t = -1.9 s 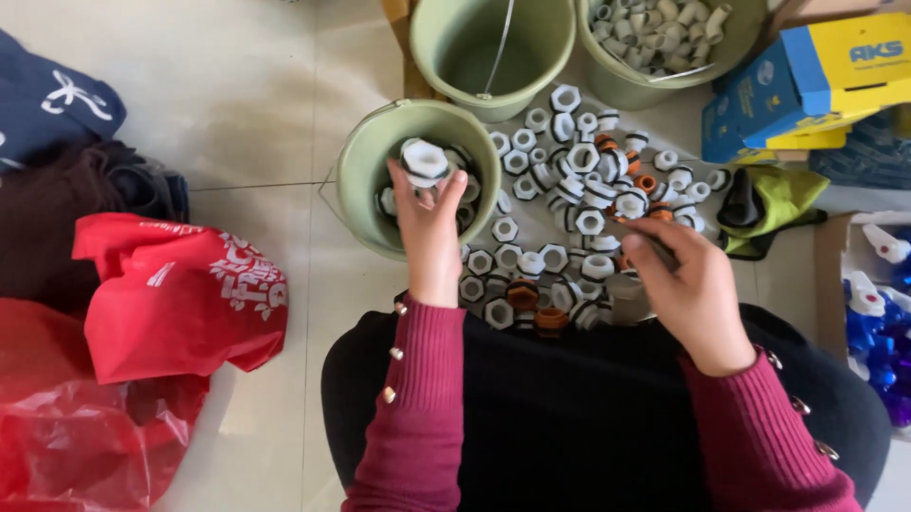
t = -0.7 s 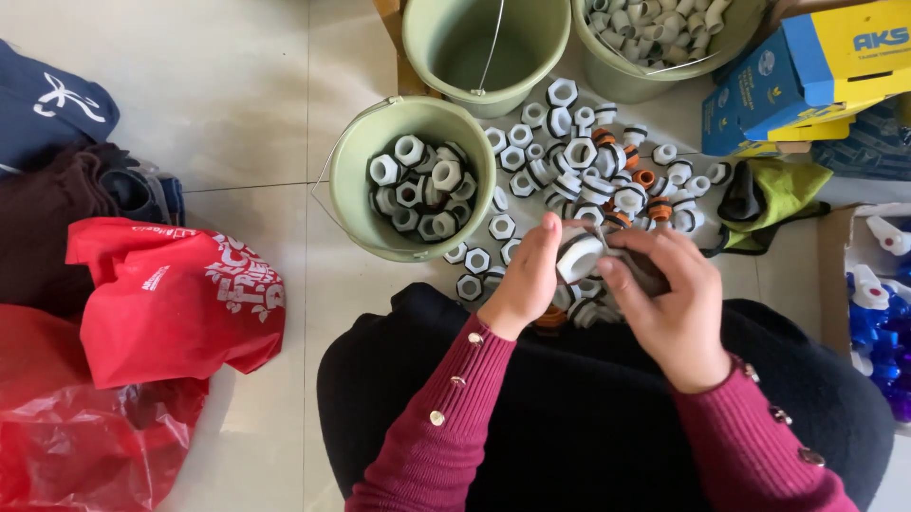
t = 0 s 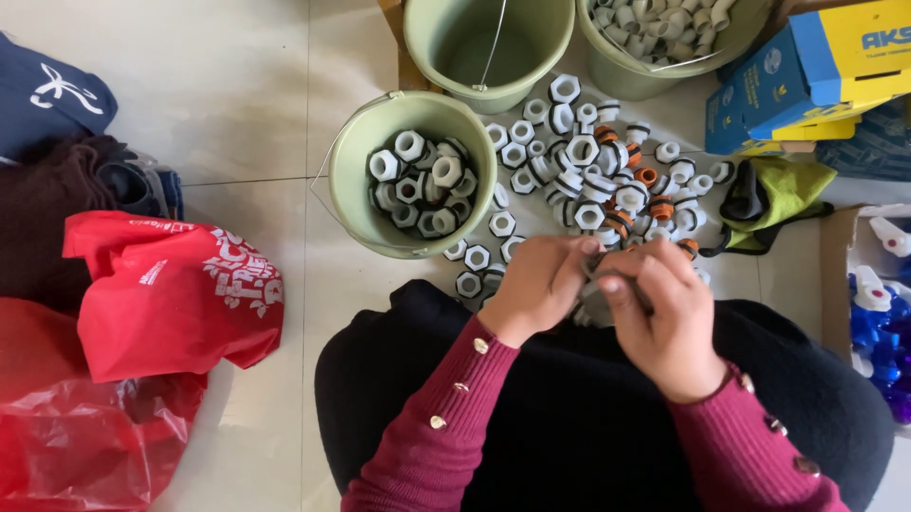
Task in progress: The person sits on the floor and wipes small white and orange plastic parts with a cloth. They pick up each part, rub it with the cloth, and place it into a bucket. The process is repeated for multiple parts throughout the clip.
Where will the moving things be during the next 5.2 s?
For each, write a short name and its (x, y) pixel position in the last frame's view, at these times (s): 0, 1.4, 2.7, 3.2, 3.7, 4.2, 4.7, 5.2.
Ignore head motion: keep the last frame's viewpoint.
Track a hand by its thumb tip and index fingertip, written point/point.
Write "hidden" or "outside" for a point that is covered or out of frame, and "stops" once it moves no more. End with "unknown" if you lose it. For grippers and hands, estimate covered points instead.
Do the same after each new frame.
grey-brown cloth: (605, 296) (643, 244) (812, 275) (817, 279) (741, 279) (636, 279) (640, 297) (700, 283)
white plastic fitting with black ring: (591, 265) (615, 249) (623, 208) (623, 208) (614, 201) (695, 196) (641, 222) (749, 198)
left hand: (591, 240)/(578, 281) (600, 222)/(613, 250) (563, 230)/(556, 221) (630, 248)/(614, 226) (605, 211)/(595, 226) (600, 188)/(621, 216) (627, 224)/(647, 234) (649, 242)/(665, 220)
right hand: (610, 272)/(601, 274) (627, 239)/(637, 220) outside outside unknown

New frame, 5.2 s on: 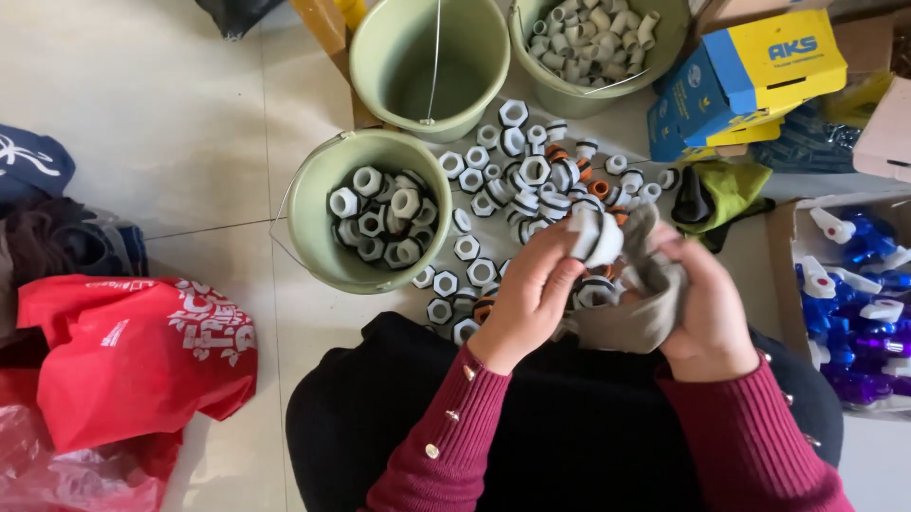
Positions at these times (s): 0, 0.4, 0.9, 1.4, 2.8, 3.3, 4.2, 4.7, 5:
grey-brown cloth: (641, 292) (624, 293) (670, 254) hidden (546, 257) (538, 241) (535, 316) (566, 247) (561, 250)
white plastic fitting with black ring: (595, 238) (589, 244) (612, 297) hidden (540, 261) (558, 280) (503, 259) (358, 202) hidden
left hand: (582, 259)/(597, 237) (594, 270)/(596, 243) (606, 326)/(612, 304) (515, 273)/(519, 261) (531, 287)/(550, 276) (558, 304)/(559, 311) (505, 291)/(482, 301) (501, 291)/(482, 273) (494, 293)/(494, 300)
right hand: (654, 241)/(641, 228) (606, 261)/(620, 267) (713, 210)/(707, 234) (480, 234)/(478, 202) (584, 201)/(548, 210) (589, 255)/(574, 256) (493, 260)/(516, 261) (599, 189)/(576, 201) (596, 188)/(574, 208)

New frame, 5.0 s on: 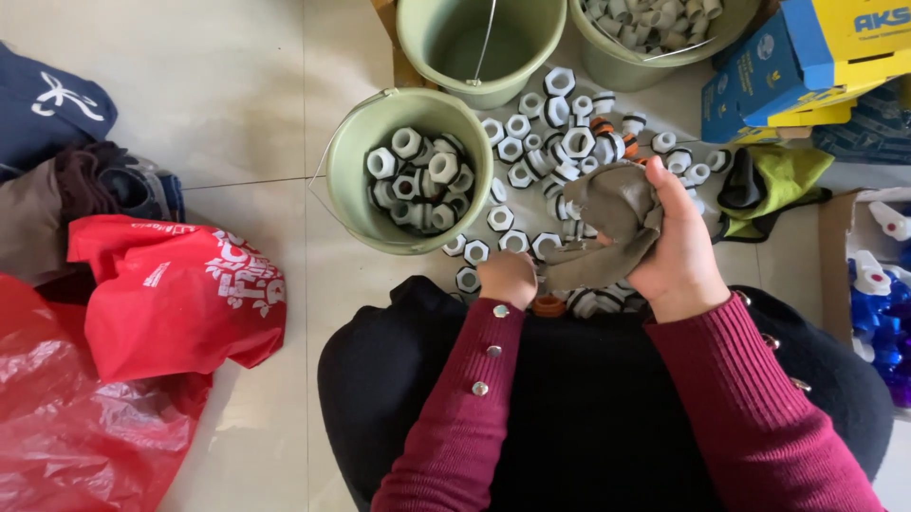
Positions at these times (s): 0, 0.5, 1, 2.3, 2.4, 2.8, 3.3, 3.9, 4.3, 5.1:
grey-brown cloth: (612, 220) (624, 212) (574, 203) (562, 266) (565, 287) (597, 194) (581, 276) (586, 276) (646, 188) (589, 282)
orange plastic fitting with black ring: hidden hidden (536, 218) (552, 216) (561, 216) (554, 217) (561, 226) (570, 238) (596, 272) (572, 244)
left hand: (525, 268)/(523, 275) (559, 257)/(560, 250) (510, 186)/(523, 172) (541, 206)/(558, 187) (556, 224)/(573, 182) (528, 208)/(556, 190) (566, 227)/(569, 190) (587, 254)/(582, 220) (602, 296)/(618, 243) (592, 263)/(575, 226)
right hand: (657, 157)/(631, 178) (687, 150)/(646, 162) (582, 217)/(584, 192) (569, 224)/(562, 228) (586, 209)/(572, 213) (577, 226)/(568, 231) (600, 200)/(595, 208) (603, 209)/(608, 213) (699, 155)/(688, 167) (586, 211)/(587, 223)

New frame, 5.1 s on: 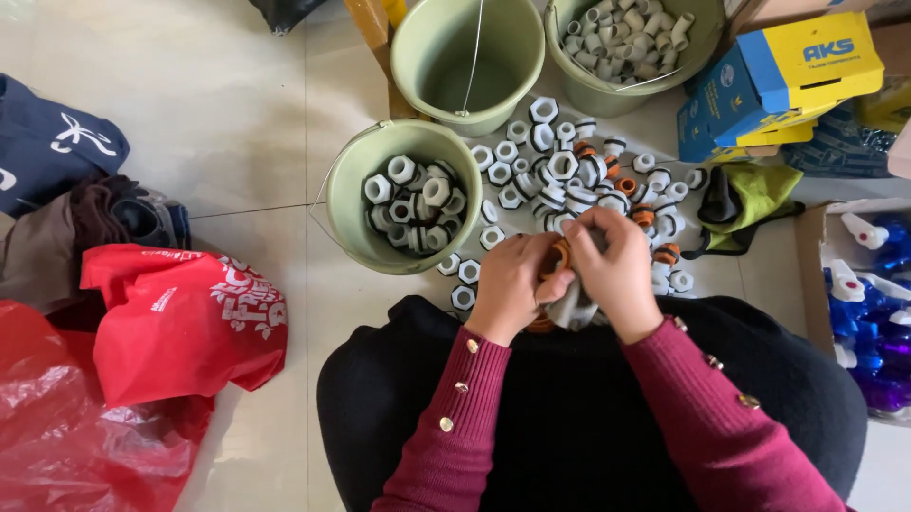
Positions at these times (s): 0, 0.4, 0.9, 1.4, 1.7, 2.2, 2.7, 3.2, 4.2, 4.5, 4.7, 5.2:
grey-brown cloth: (575, 292) (594, 240) (588, 233) (576, 250) (549, 256) (602, 236) (576, 250) (651, 254) (670, 322) (684, 325) (680, 327) (717, 273)
orange plastic fitting with black ring: (558, 256) (573, 267) (519, 220) (479, 238) (514, 251) (570, 271) (548, 254) (605, 267) (661, 263) (694, 251) (678, 262) (686, 296)
left hand: (577, 273)/(560, 239) (597, 287)/(578, 238) (516, 226)/(513, 198) (456, 264)/(404, 238) (521, 260)/(513, 223) (557, 272)/(575, 238) (525, 238)/(560, 224) (576, 252)/(616, 246) (653, 269)/(672, 236) (691, 292)/(687, 212) (703, 300)/(692, 215) (696, 338)/(714, 256)
right hand: (569, 225)/(570, 236) (589, 194)/(579, 202) (586, 211)/(596, 196) (579, 222)/(579, 214) (529, 264)/(543, 235) (581, 209)/(585, 208) (555, 236)/(584, 231) (623, 232)/(660, 228) (672, 274)/(657, 262) (717, 260)/(693, 247) (713, 264)/(691, 248) (735, 233)/(723, 232)

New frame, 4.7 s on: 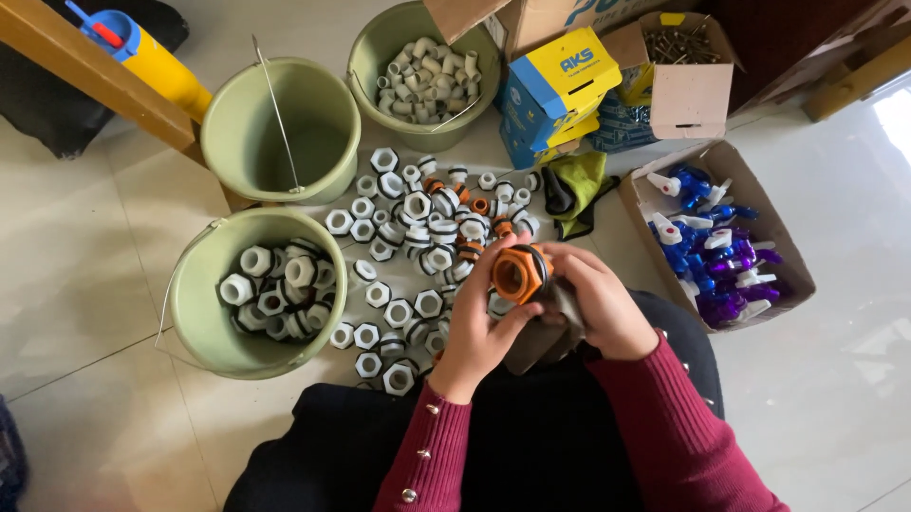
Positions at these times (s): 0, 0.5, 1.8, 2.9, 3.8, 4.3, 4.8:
grey-brown cloth: (547, 327) (553, 271) (554, 265) (503, 293) (508, 338) (517, 330) (520, 308)
orange plastic fitting with black ring: (520, 273) (537, 301) (500, 292) (471, 291) (463, 265) (497, 279) (493, 265)
left hand: (545, 302)/(510, 231) (560, 333)/(542, 260) (514, 299)/(492, 267) (421, 279)/(485, 273) (437, 284)/(437, 232) (492, 305)/(505, 247) (502, 287)/(488, 240)
right hand: (551, 263)/(530, 255) (552, 234)/(545, 235) (533, 250)/(543, 238) (494, 301)/(486, 292) (486, 286)/(477, 262) (503, 258)/(507, 250) (521, 258)/(505, 263)

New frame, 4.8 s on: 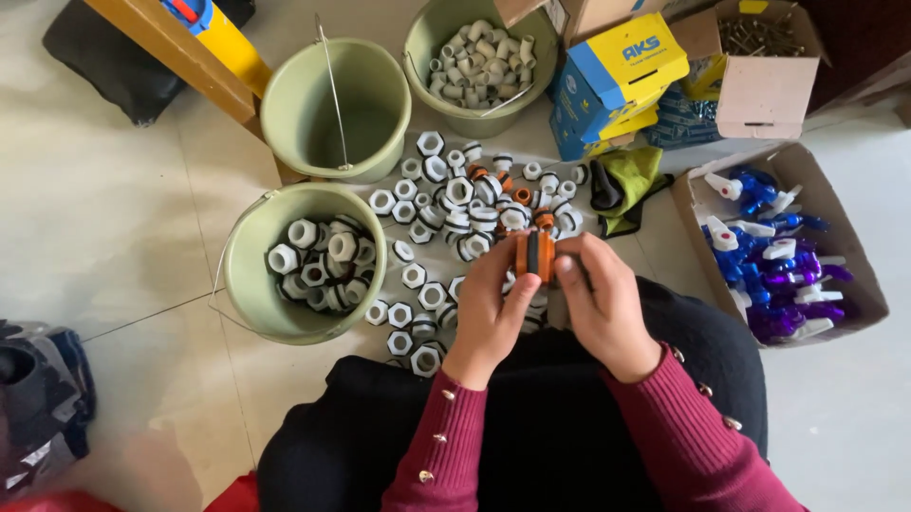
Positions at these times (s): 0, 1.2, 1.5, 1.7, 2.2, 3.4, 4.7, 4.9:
grey-brown cloth: (558, 302) (609, 263) (595, 263) (560, 284) (532, 265) (530, 287) (504, 280) (527, 347)
orange plastic fitting with black ring: (534, 256) (578, 294) (541, 284) (521, 288) (507, 280) (304, 303) stops
left hand: (542, 279)/(531, 230) (571, 324)/(572, 258) (499, 266)/(540, 246) (486, 271)/(525, 257) (512, 270)/(516, 243) (484, 325)/(477, 329) (461, 272)/(487, 263) (498, 289)/(506, 263)
right hand: (564, 252)/(546, 255) (639, 214)/(628, 223) (589, 261)/(616, 218) (544, 283)/(557, 262) (523, 304)/(509, 296) (570, 239)/(539, 230) (501, 312)/(487, 296) (513, 301)/(498, 294)

